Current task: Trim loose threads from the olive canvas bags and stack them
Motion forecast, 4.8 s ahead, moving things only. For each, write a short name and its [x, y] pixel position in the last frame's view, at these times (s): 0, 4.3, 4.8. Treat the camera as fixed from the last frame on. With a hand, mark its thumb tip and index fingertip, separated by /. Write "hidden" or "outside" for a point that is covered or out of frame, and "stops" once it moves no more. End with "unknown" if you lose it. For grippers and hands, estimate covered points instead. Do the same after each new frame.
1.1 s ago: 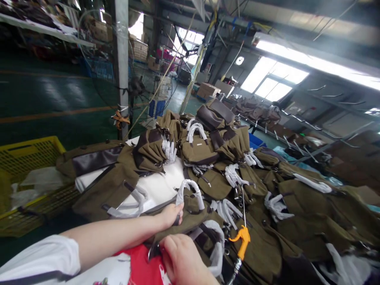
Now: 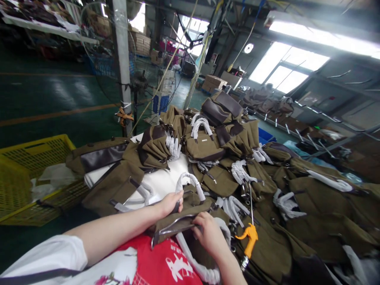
olive canvas bag with wrapped handles: [181, 220] [106, 177] [106, 177]
left hand: [185, 189]/[181, 205] [149, 177]/[151, 171] [164, 194]/[174, 185]
right hand: [195, 229]/[192, 227] [215, 216]/[210, 208] unknown

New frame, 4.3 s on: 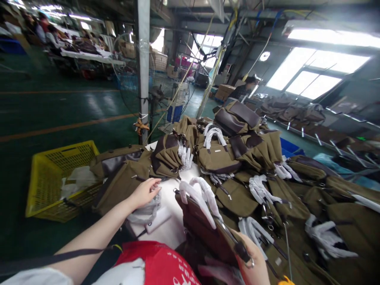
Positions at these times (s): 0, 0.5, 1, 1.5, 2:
olive canvas bag with wrapped handles: [208, 234] [203, 231] [162, 228] [165, 236] [173, 233]
left hand: [160, 188]/[162, 182] [175, 209]/[185, 200] [184, 186]/[182, 204] [186, 198]/[181, 216] [191, 209]/[183, 224]

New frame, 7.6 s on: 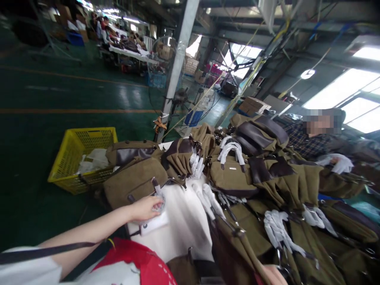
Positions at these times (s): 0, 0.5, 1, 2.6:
olive canvas bag with wrapped handles: hidden [206, 275] [197, 284] [172, 260]
left hand: [160, 216]/[164, 204] [179, 221]/[192, 214] [182, 284]/[179, 276] [196, 241]/[186, 255]

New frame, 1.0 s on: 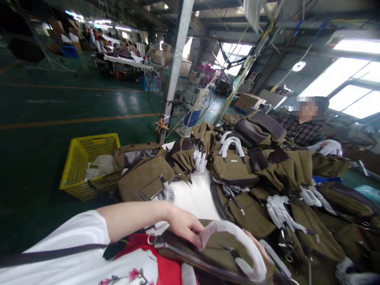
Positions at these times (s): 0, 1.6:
olive canvas bag with wrapped handles: [211, 253] [187, 240]
left hand: [200, 247]/[196, 245] [207, 220]/[199, 233]
right hand: [248, 240]/[246, 234] [222, 235]/[219, 237]

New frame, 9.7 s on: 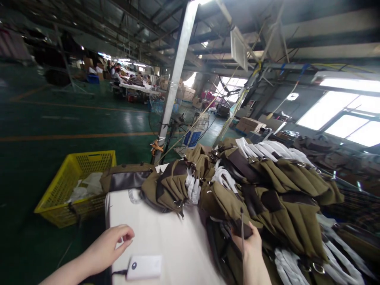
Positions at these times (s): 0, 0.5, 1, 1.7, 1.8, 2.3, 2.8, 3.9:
olive canvas bag with wrapped handles: [224, 204] [212, 263] [137, 251] outside outside outside [154, 267] outside
left hand: [131, 240]/[132, 242] [173, 235]/[177, 199] [149, 205]/[157, 199] [158, 236]/[167, 223] [163, 230]/[169, 214] [182, 274]/[181, 276] [179, 238]/[174, 254] outside

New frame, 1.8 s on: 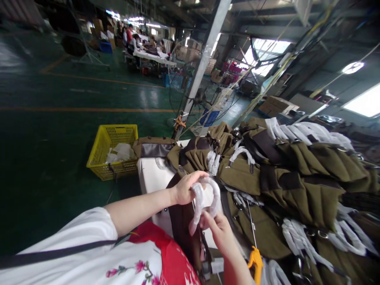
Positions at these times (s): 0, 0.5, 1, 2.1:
olive canvas bag with wrapped handles: [189, 228] [203, 239] [194, 207] [183, 237]
left hand: [204, 184]/[207, 175] [214, 216]/[210, 217] [213, 193]/[207, 203] [208, 224]/[198, 234]
right hand: [210, 211]/[208, 213] [233, 208]/[226, 213] [239, 228]/[236, 234] [222, 234]/[218, 234]

